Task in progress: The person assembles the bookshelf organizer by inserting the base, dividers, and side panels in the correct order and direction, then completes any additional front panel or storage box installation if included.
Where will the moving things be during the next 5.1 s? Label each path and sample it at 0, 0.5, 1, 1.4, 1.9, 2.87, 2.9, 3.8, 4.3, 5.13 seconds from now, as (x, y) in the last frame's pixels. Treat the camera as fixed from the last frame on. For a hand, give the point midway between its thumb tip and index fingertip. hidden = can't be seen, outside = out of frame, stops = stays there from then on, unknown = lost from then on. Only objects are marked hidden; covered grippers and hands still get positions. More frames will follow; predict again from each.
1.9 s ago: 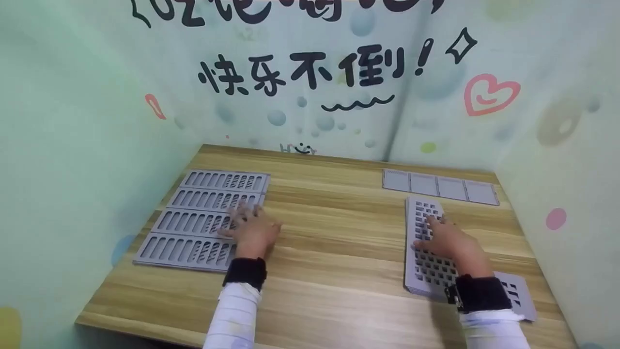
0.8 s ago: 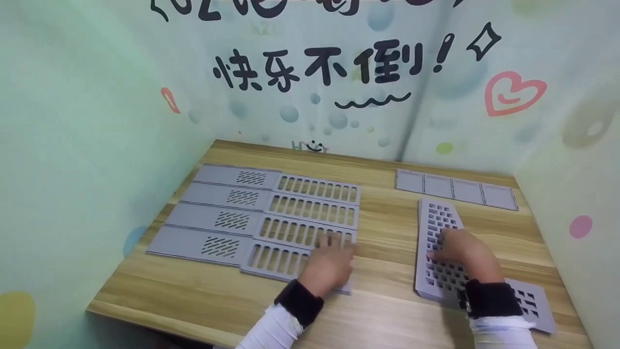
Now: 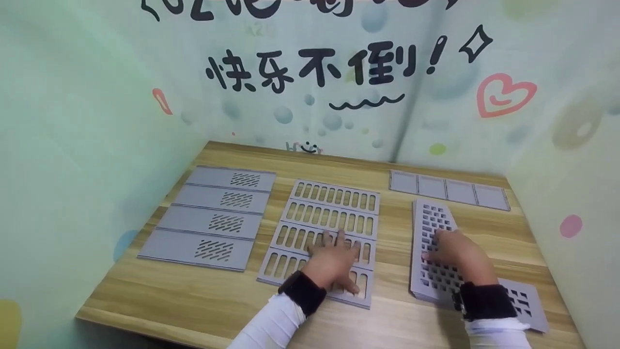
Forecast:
gray L-shaped lattice divider: (437, 268) (444, 265) (433, 208) (425, 165) (420, 167) (381, 161) (381, 160) (367, 161) (353, 158) (325, 156)
left hand: (359, 261) (362, 257) (369, 255) (371, 250) (370, 250) (371, 253) (370, 253) (373, 255) (370, 257) (372, 260)
right hand: (426, 248) (439, 230) unknown

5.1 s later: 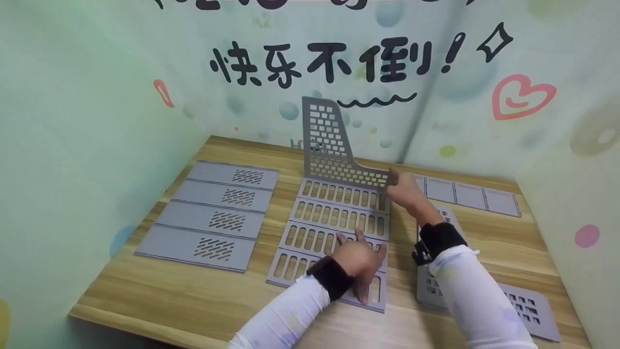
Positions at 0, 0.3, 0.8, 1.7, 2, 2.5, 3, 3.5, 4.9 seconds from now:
gray L-shaped lattice divider: (431, 281) (431, 281) (431, 281) (454, 263) (454, 234) (428, 198) (426, 196) (426, 196) (414, 192)
right hand: (387, 173) (388, 171) (428, 185) (457, 223) (469, 182) (445, 162) (442, 162) (441, 162) (456, 207)

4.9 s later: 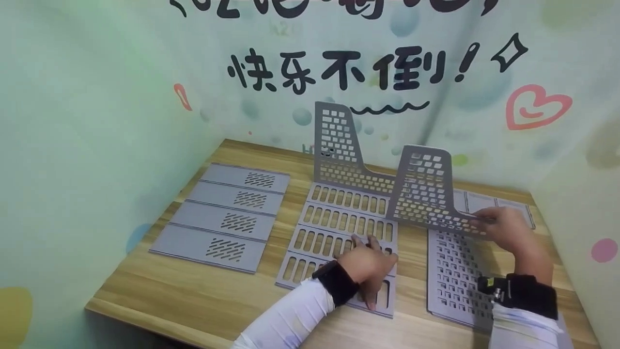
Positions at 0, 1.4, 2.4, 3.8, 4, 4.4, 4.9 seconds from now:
gray slotted base panel: (345, 239) (345, 239) (345, 239) (343, 227) stops
gray L-shaped lattice divider: (425, 199) (346, 192) (340, 185) (339, 166) stops
gray L-shaped lattice divider: (457, 277) (457, 277) (457, 277) hidden (471, 260) (461, 210) (438, 210)
left hand: (387, 276) (382, 291) (385, 290) (375, 264) (376, 264) (373, 268) (371, 269)
right hand: (468, 216) (394, 209) (399, 206) unknown

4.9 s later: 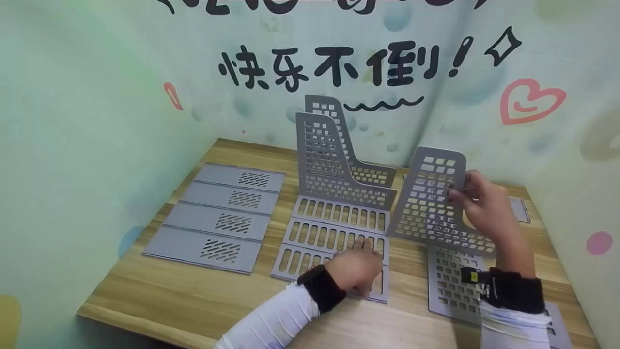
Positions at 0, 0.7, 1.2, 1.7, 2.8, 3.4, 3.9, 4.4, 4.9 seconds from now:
gray L-shaped lattice divider: (432, 209) (391, 206) (388, 202) (385, 205) (323, 192) (326, 175) stops
gray L-shaped lattice divider: (452, 279) (452, 279) (452, 279) (452, 279) (452, 279) (452, 279) (452, 279) (467, 262) (450, 215)
left hand: (368, 268) (366, 274) (370, 270) (370, 270) (370, 272) (372, 268) (372, 257) (371, 254) (368, 244)
right hand: (449, 180) (408, 180) (438, 223) (450, 228) (379, 209) (445, 219) unknown

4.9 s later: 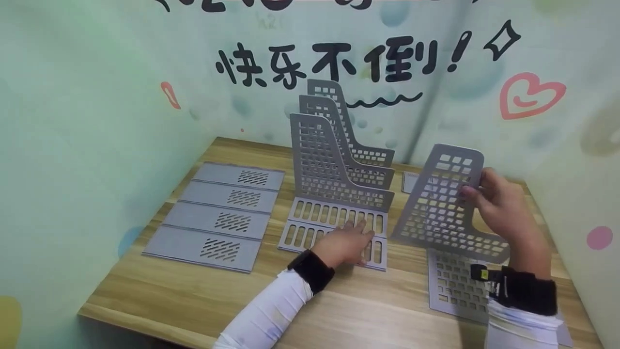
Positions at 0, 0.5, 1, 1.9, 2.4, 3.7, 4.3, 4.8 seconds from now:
gray slotted base panel: (338, 211) (338, 211) (338, 211) (333, 214) (355, 242) stops
gray L-shaped lattice divider: (444, 213) (428, 213) (397, 209) (377, 205) (336, 194) stops
gray L-shaped lattice divider: (456, 281) (456, 281) (456, 281) (456, 281) (456, 281) hidden (470, 237) (464, 240)
left hand: (368, 242) (349, 236) (329, 241) (284, 210) (304, 215) (314, 212) (311, 215) (307, 223)
right hand: (462, 177) (445, 180) (413, 184) (440, 234) (399, 219) unknown

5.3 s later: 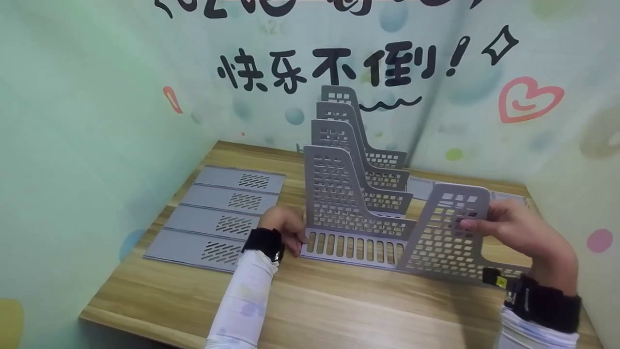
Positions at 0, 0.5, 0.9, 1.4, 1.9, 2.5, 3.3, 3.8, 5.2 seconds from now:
gray slotted base panel: (355, 244) (336, 243) (309, 244) (394, 247) (392, 249) (384, 245) (391, 232) (444, 198) (450, 219)
gray L-shaped lattice divider: (357, 121) (357, 121) (357, 121) (357, 121) (357, 121) (357, 121) (349, 121) (366, 147) (370, 156)
gray L-shaped lattice divider: (354, 126) (354, 126) (354, 126) (354, 126) (354, 126) (354, 126) (340, 141) (362, 169) (368, 177)
gray L-shaped lattice divider: (346, 141) (346, 141) (346, 141) (346, 141) (346, 141) (346, 141) (331, 166) (361, 194) (368, 202)
gray L-shaped lattice divider: (336, 201) (336, 201) (336, 201) (336, 201) (336, 201) (336, 201) (322, 194) (359, 226) (366, 234)
gray L-shaped lattice divider: (449, 243) (384, 238) (345, 238) (328, 236) (333, 233) (333, 233) (315, 234) (368, 268) (368, 272)
left hand: (303, 237) (304, 236) (304, 237) (308, 235) (294, 214) (318, 147) (269, 153) (278, 206) (263, 214)
right hand: (456, 215) (390, 216) (350, 212) (329, 210) (348, 199) (407, 230) (417, 205) (421, 183) (412, 130)

